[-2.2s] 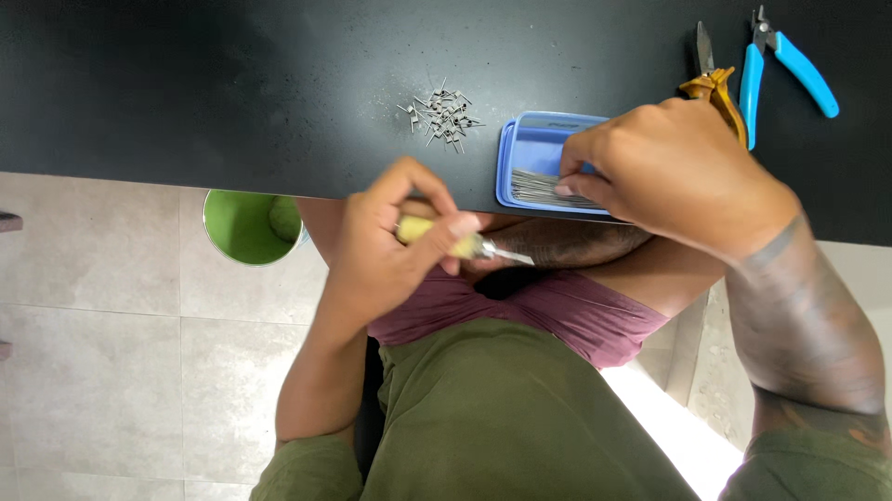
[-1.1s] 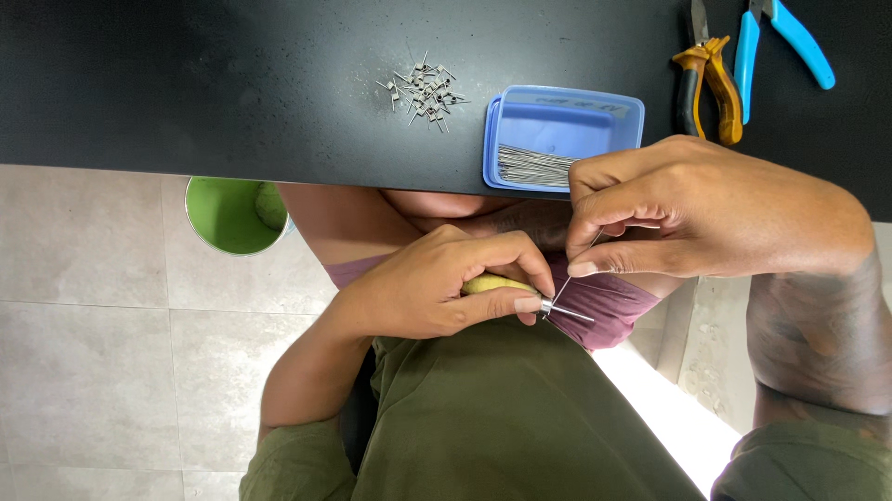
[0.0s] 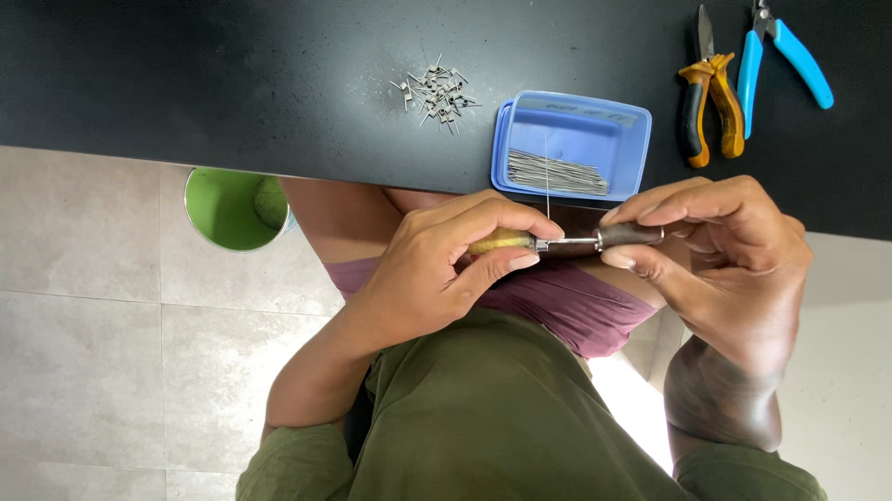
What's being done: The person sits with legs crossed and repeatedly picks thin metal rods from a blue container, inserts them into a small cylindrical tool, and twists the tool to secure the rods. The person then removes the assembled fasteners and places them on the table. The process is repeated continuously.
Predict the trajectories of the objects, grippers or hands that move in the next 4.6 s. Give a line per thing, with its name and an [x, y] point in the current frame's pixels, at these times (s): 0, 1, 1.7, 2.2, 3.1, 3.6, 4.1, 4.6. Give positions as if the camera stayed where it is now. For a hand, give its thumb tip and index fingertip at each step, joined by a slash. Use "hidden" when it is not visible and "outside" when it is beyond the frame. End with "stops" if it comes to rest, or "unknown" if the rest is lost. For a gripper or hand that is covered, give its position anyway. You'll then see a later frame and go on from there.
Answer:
yellow-handled mandrel tool: [513, 242] [553, 226] [521, 216] [522, 215] [539, 221] [472, 186] [396, 169] [506, 263]
dark metal winding cylinder: [630, 235] [613, 224] [613, 221] [615, 222] [615, 224] [647, 183] [654, 168] [661, 154]
thin metal rod: [548, 192] [583, 217] [576, 250] [580, 243] [579, 222] [506, 194] hidden hidden
left hand: [533, 249]/[552, 235] [546, 225]/[567, 215] [521, 220]/[587, 209] [522, 218]/[587, 208] [557, 231]/[545, 219] [488, 151]/[450, 160] [403, 126]/[372, 144] [518, 257]/[528, 258]
right hand: [613, 261]/[658, 221] [611, 234]/[637, 214] [639, 231]/[637, 229] [629, 266]/[609, 177] [606, 233]/[612, 224] [643, 201]/[680, 175] [572, 169]/[584, 163] [596, 184]/[606, 186]

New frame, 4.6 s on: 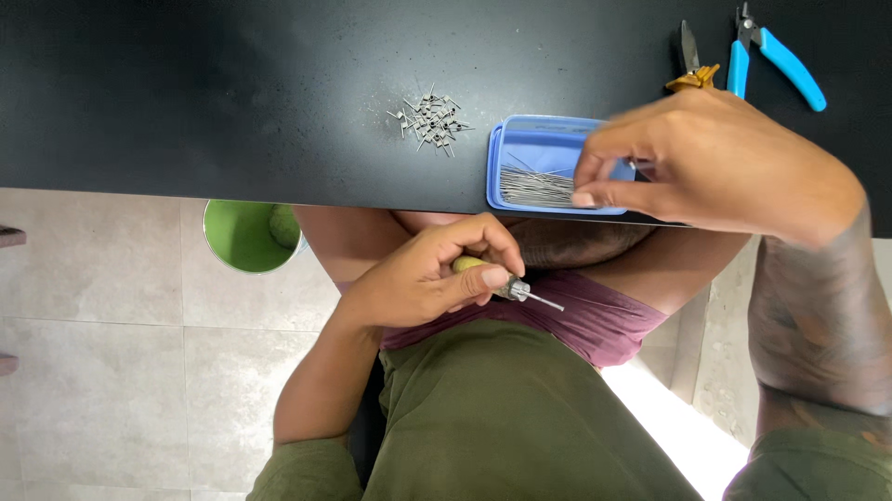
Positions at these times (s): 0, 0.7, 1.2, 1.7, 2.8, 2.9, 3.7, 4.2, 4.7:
yellow-handled mandrel tool: [495, 278] [513, 302] [521, 329] [490, 257] [522, 246] [538, 253] stops
dark metal winding cylinder: [641, 167] hidden hidden [604, 256] [597, 244] [600, 249] [600, 243] stops
thin metal rod: hidden [567, 294] [577, 293] [521, 204] [560, 231] [555, 269] [565, 225] [567, 239] [570, 249]
left hand: [505, 273]/[517, 273] [536, 314]/[541, 304] [536, 341]/[564, 340] [506, 264]/[525, 252] [526, 247]/[537, 233] [537, 251]/[563, 231] [533, 248]/[537, 230] [535, 247]/[549, 235] [537, 246]/[546, 239]
right hand: [580, 199]/[592, 200] [578, 280]/[581, 283] [577, 295]/[577, 303] [586, 279]/[599, 232] [597, 262]/[616, 231] [620, 260]/[622, 247] [609, 262]/[613, 231] [613, 252]/[615, 237] [586, 254]/[599, 236]

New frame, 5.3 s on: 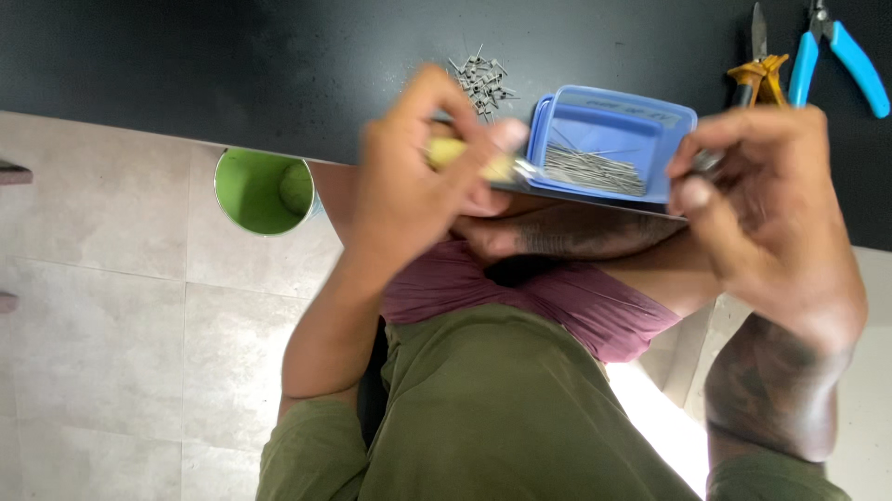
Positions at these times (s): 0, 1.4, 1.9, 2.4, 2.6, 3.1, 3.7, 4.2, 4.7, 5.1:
yellow-handled mandrel tool: [488, 163] [553, 299] [570, 321] [548, 247] [548, 245] [559, 245] [580, 233] [588, 240] [564, 230] [599, 238]
dark metal winding cylinder: [701, 163] hidden [676, 231] [681, 240] [671, 245] [634, 248] [649, 233] [658, 239] stops
thin metal rod: hidden [615, 302] [624, 313] [589, 190] [588, 189] [595, 210] [615, 215] [618, 219] [628, 241] [626, 224]
left hand: [515, 130]/[475, 133] [585, 306]/[594, 305] [591, 334]/[619, 335] [568, 256]/[590, 246] [570, 253]/[588, 242] [578, 255]/[595, 226] [585, 235]/[593, 219] [588, 237]/[601, 224] [581, 223]/[635, 223] [589, 230]/[616, 223]
right hand: [686, 184]/[711, 139] [641, 294]/[620, 285] [645, 306]/[624, 303] [676, 250]/[687, 234] [651, 270]/[693, 223] [652, 257]/[677, 238] [650, 250]/[670, 217] [673, 255]/[673, 229] [691, 246]/[687, 253] [680, 253]/[675, 233]

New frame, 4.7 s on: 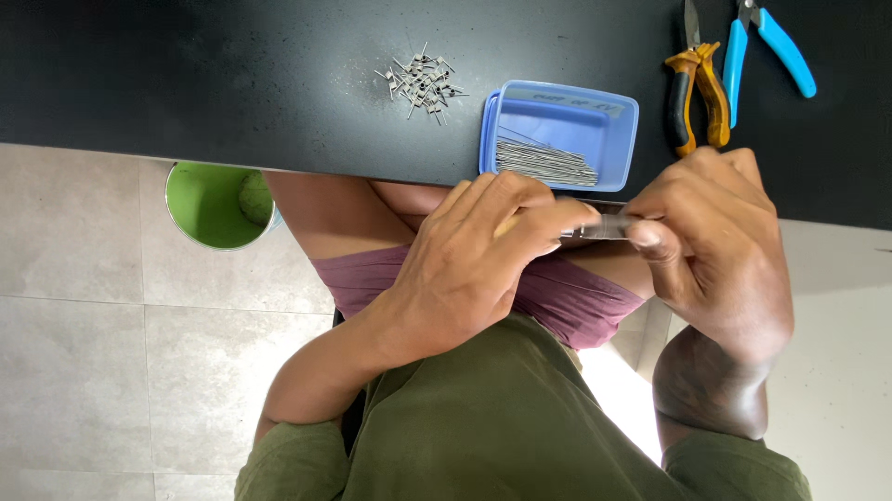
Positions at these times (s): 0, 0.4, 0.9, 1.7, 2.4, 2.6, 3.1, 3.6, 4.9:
yellow-handled mandrel tool: [519, 223] [553, 228] [548, 229] [328, 113] [491, 252] [507, 263] [521, 302] [530, 313] [531, 238]
dark metal winding cylinder: [610, 227] [614, 223] [614, 222] [635, 178] [652, 142] [660, 202] [623, 212] [630, 218] [602, 231]
thin metal rod: [581, 230] [579, 213] [581, 229] [382, 96] hidden hidden hidden hidden hidden
thin metal rod: hidden hidden hidden hidden hidden [572, 243] [572, 302] [581, 304] [569, 264]
left hand: [535, 215]/[586, 211] [544, 221]/[567, 213] [550, 225]/[565, 214] [355, 63]/[303, 95] [502, 245]/[514, 247] [523, 275]/[539, 262] [546, 312]/[556, 304] [554, 332]/[581, 327] [550, 241]/[557, 220]
right hand: [640, 231]/[639, 237] [631, 238]/[627, 219] [596, 242]/[607, 220] [585, 145]/[578, 133] [593, 179]/[593, 185] [601, 235]/[596, 238] [598, 284]/[575, 279] [602, 290]/[582, 286] [615, 244]/[625, 227]

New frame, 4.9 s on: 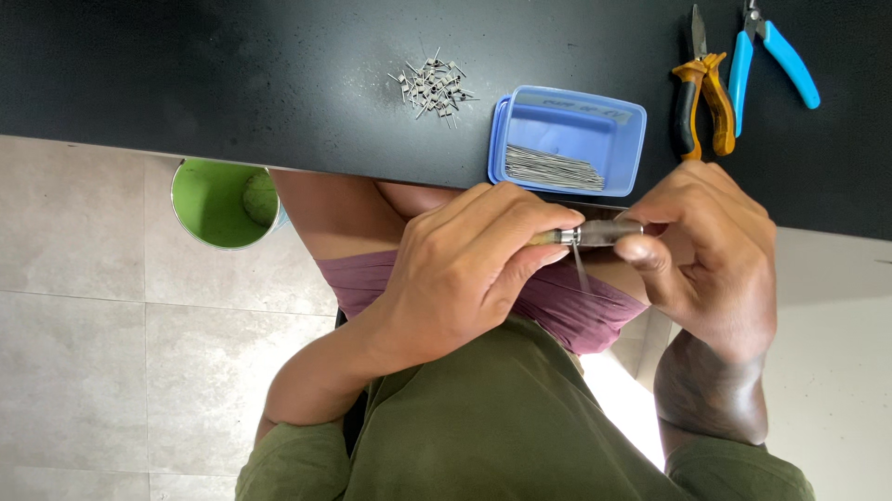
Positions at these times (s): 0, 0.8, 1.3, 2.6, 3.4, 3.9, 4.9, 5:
yellow-handled mandrel tool: [544, 238] [556, 233] [569, 234] [526, 211] [455, 212] [512, 265] [515, 292] [515, 292]
dark metal winding cylinder: [612, 232] [620, 231] [620, 231] [610, 228] [646, 198] [671, 178] hidden hidden
thin metal rod: [580, 264] [587, 202] [593, 232] [582, 224] hidden hidden hidden hidden
thin metal rod: hidden hidden hidden hidden hidden [566, 212] [568, 284] [568, 284]
left hand: [563, 240]/[569, 220] [552, 228]/[571, 214] [553, 225]/[587, 217] [557, 222]/[520, 195] [466, 193]/[451, 183] [524, 282]/[542, 262] [541, 300]/[547, 295] [541, 302]/[547, 294]
right hand: [625, 245]/[634, 230] [634, 248]/[637, 221] [646, 240]/[644, 234] [604, 241]/[601, 208] [566, 162]/[575, 159] [615, 219]/[609, 222] [582, 270]/[577, 273] [580, 272]/[580, 272]

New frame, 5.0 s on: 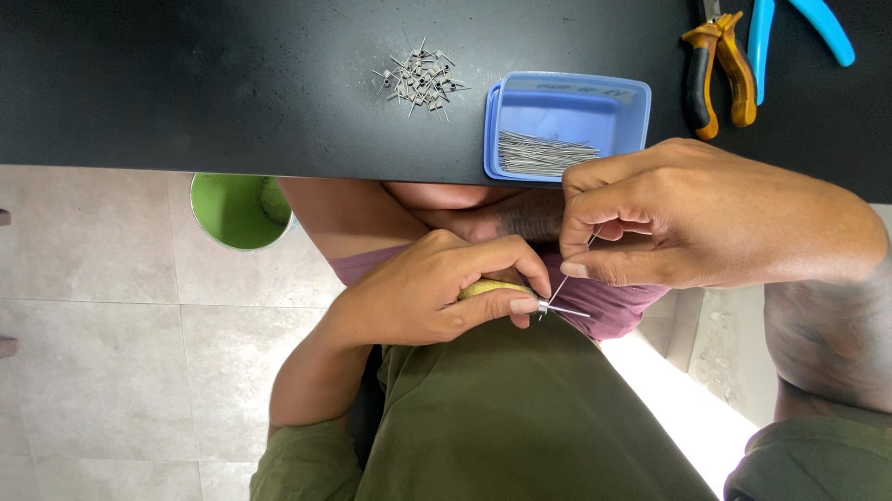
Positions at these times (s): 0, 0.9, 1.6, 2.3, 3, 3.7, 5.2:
yellow-handled mandrel tool: [506, 294] [482, 248] [496, 252] [523, 232] [501, 225] [549, 234] [371, 167]
dark metal winding cylinder: hidden [611, 249] [582, 247] [602, 225] [602, 223] [607, 227] hidden
thin metal rod: [564, 281] [514, 193] [531, 204] [562, 207] [565, 256] [574, 231] hidden
left hand: [532, 305]/[540, 294] [503, 253]/[522, 243] [520, 267]/[536, 229] [534, 232]/[540, 207] [522, 217]/[567, 208] [542, 227]/[567, 216] [376, 124]/[344, 145]
right hand: [576, 268]/[577, 267] [622, 269]/[608, 234] [604, 249]/[616, 241] [607, 242]/[615, 204] [586, 257]/[600, 192] [630, 238]/[630, 223] [561, 152]/[588, 141]

